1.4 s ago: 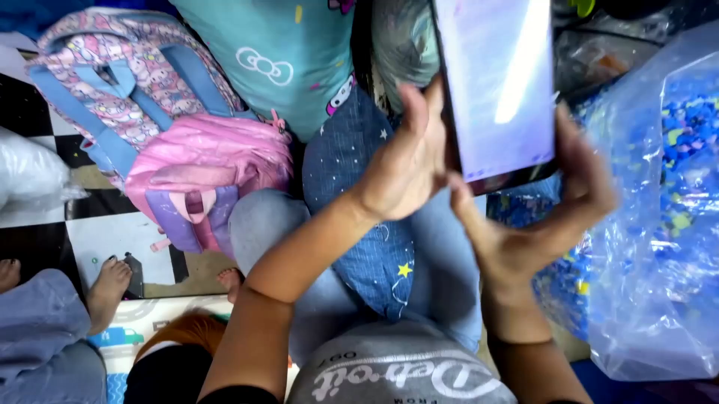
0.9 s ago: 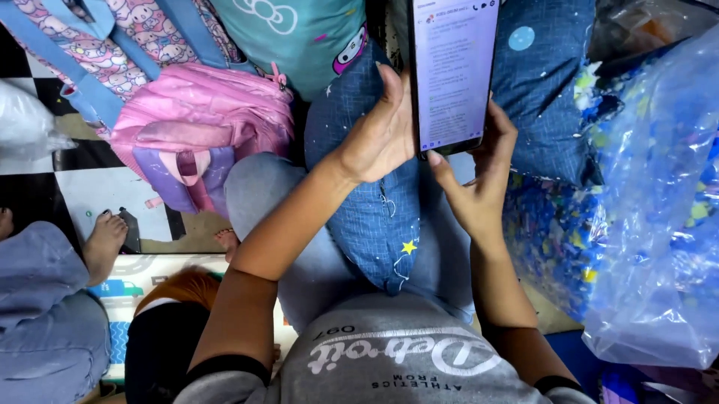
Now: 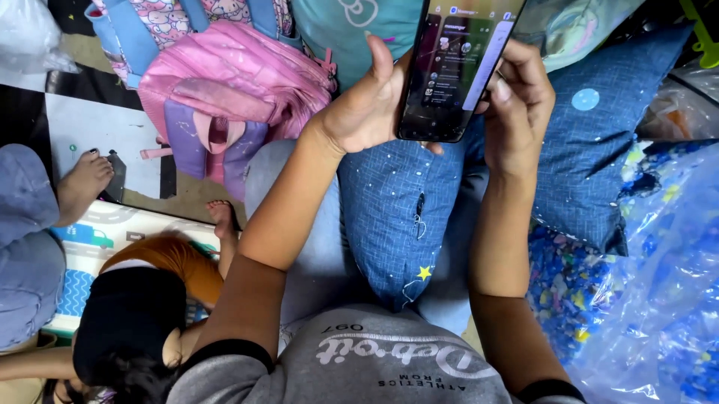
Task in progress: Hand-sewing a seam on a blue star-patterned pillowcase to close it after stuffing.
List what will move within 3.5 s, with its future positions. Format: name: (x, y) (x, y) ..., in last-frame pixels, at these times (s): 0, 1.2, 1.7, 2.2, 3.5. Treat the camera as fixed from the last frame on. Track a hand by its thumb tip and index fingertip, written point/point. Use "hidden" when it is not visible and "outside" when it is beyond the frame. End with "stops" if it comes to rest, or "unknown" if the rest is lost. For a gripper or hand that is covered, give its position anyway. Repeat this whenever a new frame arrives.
left hand: (377, 45)/(462, 51) (420, 127)/(450, 42) (422, 82)/(453, 55) (415, 76)/(454, 54) (415, 80)/(445, 50)
right hand: (496, 84)/(488, 49) (453, 106)/(483, 62) (481, 83)/(499, 40) (467, 82)/(493, 47) (467, 99)/(512, 20)

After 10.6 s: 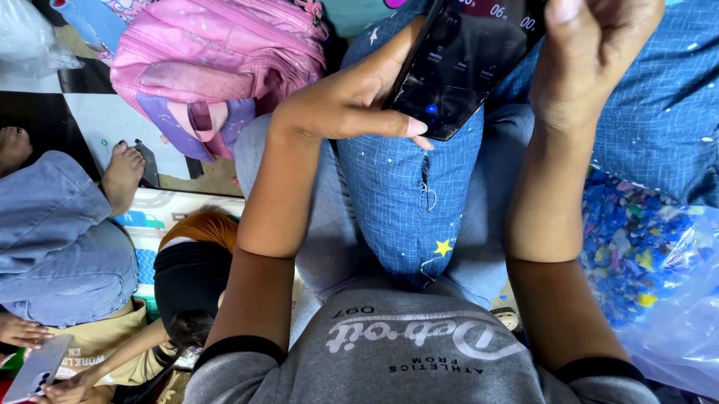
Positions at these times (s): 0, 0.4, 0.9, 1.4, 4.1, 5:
black smartphone: (465, 54) outside outside outside hidden hidden
left hand: (424, 132)/(450, 11) (416, 88)/outside (364, 28)/outside (360, 26)/outside (635, 138)/(637, 136) (563, 250)/(617, 247)
right hand: outside (475, 42)/outside (485, 45)/outside (430, 39)/outside outside outside

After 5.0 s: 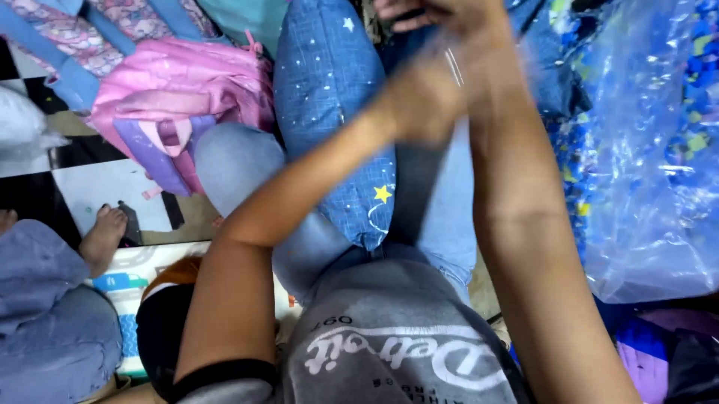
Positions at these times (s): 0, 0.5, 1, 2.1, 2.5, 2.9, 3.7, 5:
blue star-patterned pillow: (334, 101) (334, 101) (334, 101) (334, 101) (334, 112) (342, 122) (344, 124) (345, 129)
sewing needle with white thread: hidden hidden hidden hidden (357, 124) (360, 135) (380, 70) (384, 126)
left hand: (483, 177)/(517, 158) (493, 36)/outside (440, 263)/(457, 260) (207, 143)/(197, 124) (374, 226)/(383, 208) (375, 223)/(387, 207) (375, 220)/(386, 211) (383, 232)/(385, 209)

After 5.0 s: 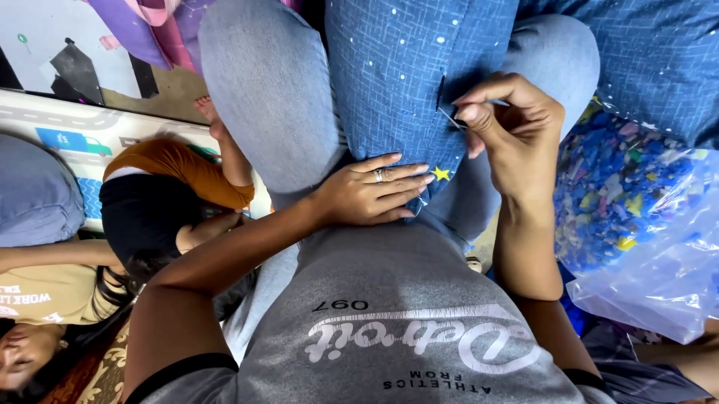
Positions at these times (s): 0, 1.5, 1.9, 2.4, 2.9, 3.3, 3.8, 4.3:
sewing needle with white thread: (485, 102) (449, 124) (442, 127) (444, 127) (441, 125) (435, 123) stops
left hand: (417, 211)/(426, 185) (414, 199)/(424, 181) stops
right hand: (463, 104)/(464, 100) (451, 132)/(455, 132) (444, 141)/(449, 139) (446, 143)/(451, 142) (442, 140)/(447, 138) (431, 140)/(437, 140) (425, 137)/(430, 138) (426, 140)/(428, 141)

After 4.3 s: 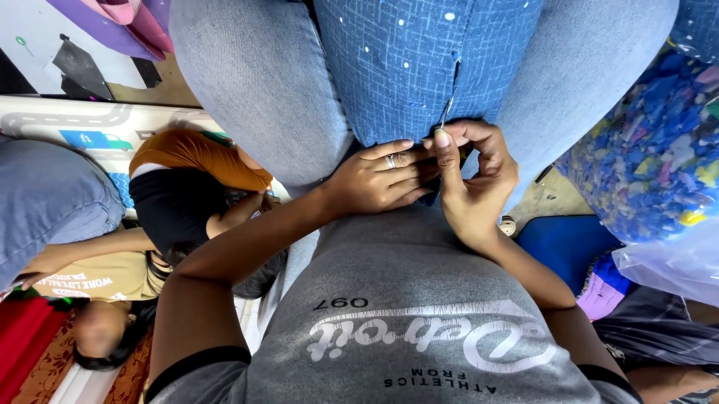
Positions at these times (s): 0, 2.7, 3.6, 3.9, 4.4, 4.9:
sewing needle with white thread: (445, 114) (516, 15) (462, 101) (454, 105) stops
left hand: (433, 190)/(435, 176) (433, 185)/(447, 164) stops
right hand: (440, 131)/(444, 130) outside/(534, 17) (451, 118)/(467, 112) (442, 122)/(459, 115) (440, 122)/(454, 117) (439, 119)/(452, 115)

